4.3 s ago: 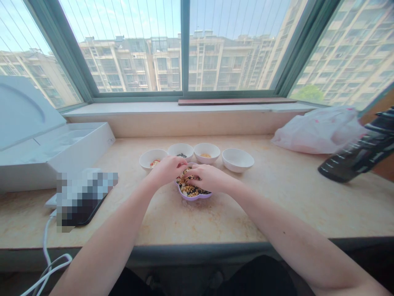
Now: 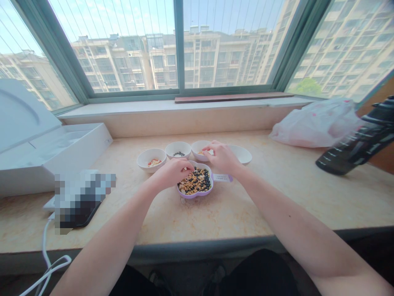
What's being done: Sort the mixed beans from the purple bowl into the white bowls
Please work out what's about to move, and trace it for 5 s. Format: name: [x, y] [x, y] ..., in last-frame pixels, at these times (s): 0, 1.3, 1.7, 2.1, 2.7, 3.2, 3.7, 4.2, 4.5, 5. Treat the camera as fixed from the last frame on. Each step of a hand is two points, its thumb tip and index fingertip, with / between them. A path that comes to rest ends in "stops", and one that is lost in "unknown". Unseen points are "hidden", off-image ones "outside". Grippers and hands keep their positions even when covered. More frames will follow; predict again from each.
left hand: [190, 172]/[194, 175] [192, 160]/[186, 160] [190, 162]/[188, 163] [193, 161]/[193, 161] [194, 163]/[198, 158] [196, 180]/[201, 181] [195, 184]/[199, 187] [195, 184]/[195, 190] [193, 168]/[194, 171] [174, 140]/[174, 149]
right hand: [203, 152]/[201, 153] [200, 156]/[198, 156] [200, 156]/[197, 158] [191, 163]/[192, 169] [192, 159]/[195, 166] [212, 147]/[210, 151] [209, 150]/[208, 150] [205, 151]/[205, 153] [202, 153]/[201, 155] [198, 157]/[197, 159]

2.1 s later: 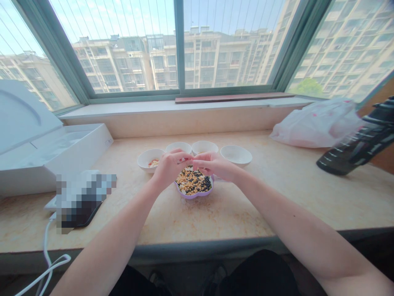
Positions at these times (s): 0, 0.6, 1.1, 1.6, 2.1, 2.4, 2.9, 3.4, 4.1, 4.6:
left hand: [193, 161]/[194, 162] [195, 163]/[199, 159] [197, 181]/[201, 182] [196, 184]/[199, 187] [196, 185]/[196, 190] [194, 168]/[195, 171] [175, 140]/[174, 150] [171, 136]/[172, 149] [194, 163]/[191, 166] [194, 163]/[192, 165]
right hand: [191, 163]/[193, 170] [193, 160]/[195, 166] [212, 148]/[211, 151] [210, 150]/[208, 151] [206, 151]/[205, 153] [202, 153]/[202, 155] [198, 158]/[198, 160] [197, 159]/[197, 161] [194, 160]/[193, 165] [192, 165]/[195, 170]

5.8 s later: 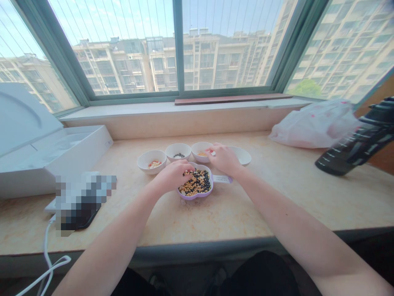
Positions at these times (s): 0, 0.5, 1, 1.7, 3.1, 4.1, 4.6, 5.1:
left hand: [190, 175]/[195, 175] [190, 178]/[195, 181] [192, 176]/[194, 181] [184, 150]/[182, 147] [192, 156]/[188, 161] [177, 153]/[179, 154] [184, 160]/[187, 160] [184, 172]/[186, 177]
right hand: [207, 152]/[205, 154] [201, 156]/[200, 158] [200, 158]/[198, 160] [198, 160]/[197, 162] [197, 163]/[196, 167] stops

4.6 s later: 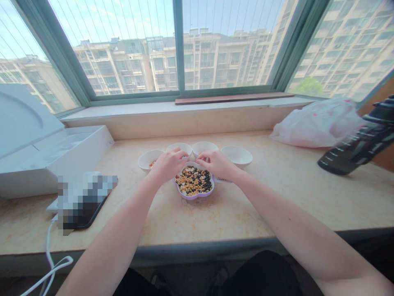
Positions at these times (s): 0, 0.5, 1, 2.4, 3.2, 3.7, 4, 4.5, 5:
small yellow bean: hidden hidden hidden hidden hidden hidden hidden [194, 157] [202, 147]
left hand: [185, 160]/[187, 160] [185, 172]/[187, 177] [186, 173]/[187, 180] [186, 168]/[188, 172] [186, 168]/[189, 170] [186, 168]/[189, 170] [185, 168]/[189, 171] [186, 168]/[189, 171] [187, 170]/[189, 175]
right hand: [199, 162]/[197, 165] [198, 163]/[197, 165] [198, 165]/[196, 167] [193, 187]/[191, 192] [195, 179]/[192, 185] [197, 187]/[194, 190] unknown

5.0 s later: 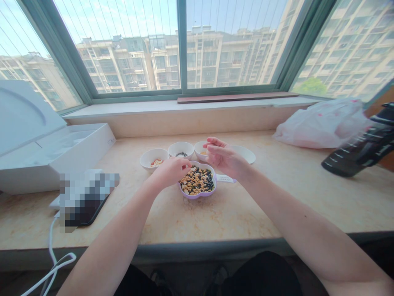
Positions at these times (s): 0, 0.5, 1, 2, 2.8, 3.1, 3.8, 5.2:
small yellow bean: [205, 146] [197, 157] [199, 149] hidden hidden hidden hidden hidden
right hand: [206, 148]/[204, 144] [197, 159]/[195, 155] [201, 154]/[197, 151] [207, 154]/[206, 156] [209, 169]/[212, 176] [211, 169]/[211, 176] [211, 170]/[204, 168] [204, 175]/[202, 179]

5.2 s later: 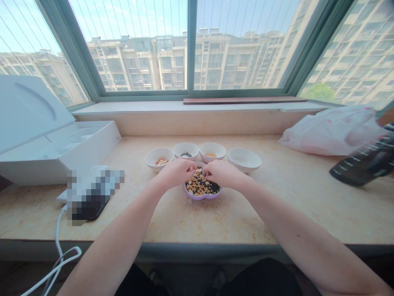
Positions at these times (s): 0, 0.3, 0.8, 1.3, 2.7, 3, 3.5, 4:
small dark bean: hidden hidden [204, 162] [206, 157] [221, 140] [222, 140] [211, 150] [205, 158]
left hand: [194, 172]/[196, 175] [193, 174]/[194, 179] [192, 177]/[194, 180] [200, 162]/[202, 161] [200, 170]/[200, 174] [199, 171]/[199, 176] [199, 167]/[202, 169] [205, 161]/[205, 161]
right hand: [208, 177]/[206, 180] [205, 177]/[208, 181] [205, 167]/[208, 173] [204, 158]/[210, 166] [219, 136]/[217, 146] [221, 136]/[218, 146] [207, 151]/[212, 151] [202, 160]/[205, 161]

